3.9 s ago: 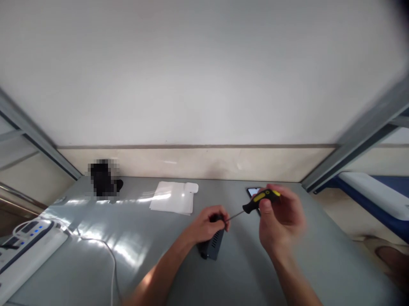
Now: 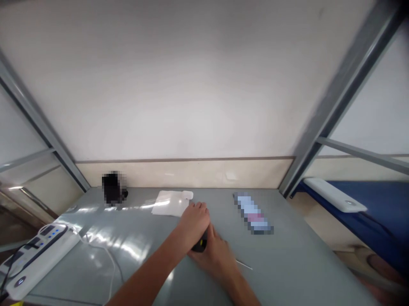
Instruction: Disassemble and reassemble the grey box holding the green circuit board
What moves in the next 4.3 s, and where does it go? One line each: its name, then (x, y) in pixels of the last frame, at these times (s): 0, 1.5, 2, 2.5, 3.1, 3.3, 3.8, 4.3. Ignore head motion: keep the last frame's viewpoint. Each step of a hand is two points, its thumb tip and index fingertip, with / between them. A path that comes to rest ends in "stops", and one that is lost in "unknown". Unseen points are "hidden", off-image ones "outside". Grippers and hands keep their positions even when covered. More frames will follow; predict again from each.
grey vented box: (201, 241) (200, 228) (200, 228) (201, 230) (198, 229) (198, 229) (199, 229) (202, 230)
black and yellow screwdriver: (216, 252) (217, 249) (216, 249) (227, 244) (199, 203) stops
left hand: (202, 220)/(203, 222) (163, 205)/(164, 209) (190, 222)/(195, 220) (196, 227)/(200, 221) (194, 231)/(196, 232) (195, 229)/(195, 233) (194, 229)/(197, 231) (195, 230)/(200, 231)
right hand: (192, 248)/(202, 223) (194, 237)/(211, 218) (195, 236)/(212, 218) (215, 225)/(217, 218) (202, 181)/(200, 194) stops

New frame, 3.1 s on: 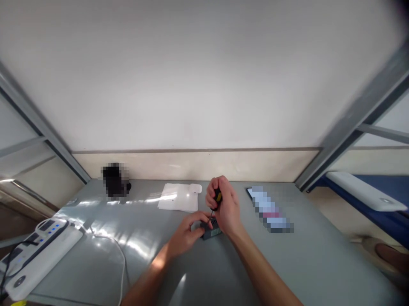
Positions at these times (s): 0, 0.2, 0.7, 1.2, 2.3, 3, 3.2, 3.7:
black and yellow screwdriver: (217, 202) (218, 201) (216, 203) (218, 202) (209, 208) (211, 208) (216, 205) (220, 207)
right hand: (220, 177)/(216, 191) (222, 178)/(219, 192) (221, 180)/(217, 193) (223, 179)/(219, 192) (215, 196)/(205, 207) (215, 199)/(212, 201) (225, 188)/(211, 194) (225, 187)/(217, 204)

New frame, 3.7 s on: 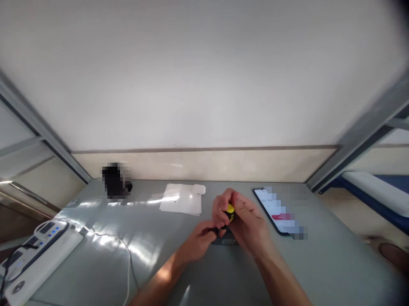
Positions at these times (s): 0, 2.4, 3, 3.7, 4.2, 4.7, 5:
black and yellow screwdriver: (228, 215) (222, 213) (223, 212) stops
right hand: (234, 193)/(224, 212) (218, 213)/(205, 196) (233, 198)/(220, 196) (220, 202)/(216, 194) (230, 200)/(224, 190) (227, 202)/(220, 192) (223, 206)/(218, 194)

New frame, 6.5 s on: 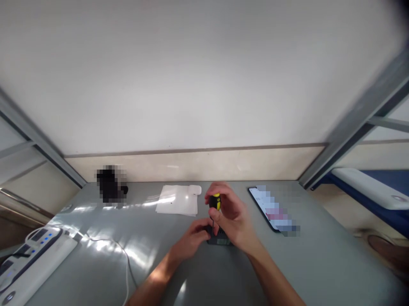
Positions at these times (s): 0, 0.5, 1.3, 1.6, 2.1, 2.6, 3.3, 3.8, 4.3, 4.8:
grey vented box: (220, 237) (222, 236) (222, 237) (222, 236) (225, 235) (227, 236) (215, 238) (217, 225) (220, 214) (223, 219)
black and yellow screwdriver: (215, 208) (217, 210) (217, 211) (217, 210) (225, 205) (254, 235) (239, 242) (247, 222) (263, 200) (262, 204)
left hand: (211, 235)/(213, 234) (212, 235)/(212, 236) (213, 237)/(212, 236) (213, 235)/(212, 235) (215, 236)/(217, 239) (207, 231)/(220, 234) (206, 218)/(208, 221) (225, 224)/(218, 214) (224, 218)/(226, 208) (226, 224)/(227, 218)
right hand: (217, 203)/(210, 195) (215, 209)/(214, 202) (220, 203)/(214, 197) (219, 202)/(213, 196) (230, 195)/(226, 189) (242, 203)/(234, 206) (219, 227)/(219, 223) (250, 208)/(248, 199) (265, 190)/(273, 186) (263, 201)/(275, 201)

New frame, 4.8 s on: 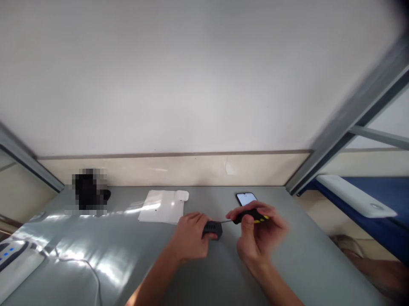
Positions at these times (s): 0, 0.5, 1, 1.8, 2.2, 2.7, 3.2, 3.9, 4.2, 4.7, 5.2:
grey vented box: (208, 229) (208, 230) (217, 234) (218, 235) (218, 233) (218, 234) (219, 235) stops
black and yellow screwdriver: (244, 218) (247, 215) (238, 211) (245, 212) (243, 211) (241, 209) (244, 207) (243, 206) (243, 206) (242, 205) (239, 206)
left hand: (211, 234)/(212, 228) (210, 234)/(210, 227) (218, 239)/(219, 233) (218, 239)/(219, 233) (217, 238)/(219, 233) (219, 238)/(219, 233) (223, 237)/(224, 233) stops
right hand: (246, 214)/(258, 214) (248, 209)/(260, 208) (255, 205)/(246, 197) (251, 202)/(247, 196) (247, 202)/(249, 198) (248, 202)/(246, 194) (250, 201)/(251, 190) (240, 199)/(253, 189) (251, 200)/(255, 192) (250, 200)/(249, 188) (248, 199)/(250, 189)

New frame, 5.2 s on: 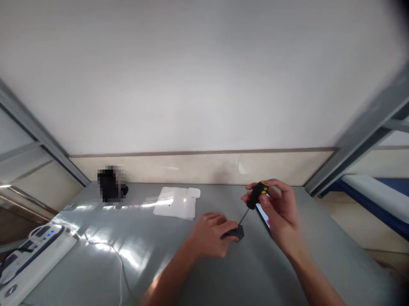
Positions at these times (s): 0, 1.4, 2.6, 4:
grey vented box: (231, 232) (231, 231) (227, 227) (222, 222)
black and yellow screwdriver: (252, 201) (259, 203) (264, 200) (243, 214)
left hand: (236, 235)/(236, 229) (237, 234)/(238, 227) (215, 211)/(218, 217) (213, 215)/(214, 210)
right hand: (262, 195)/(264, 185) (266, 195)/(268, 179) (267, 187)/(272, 184) (229, 221)/(225, 206)

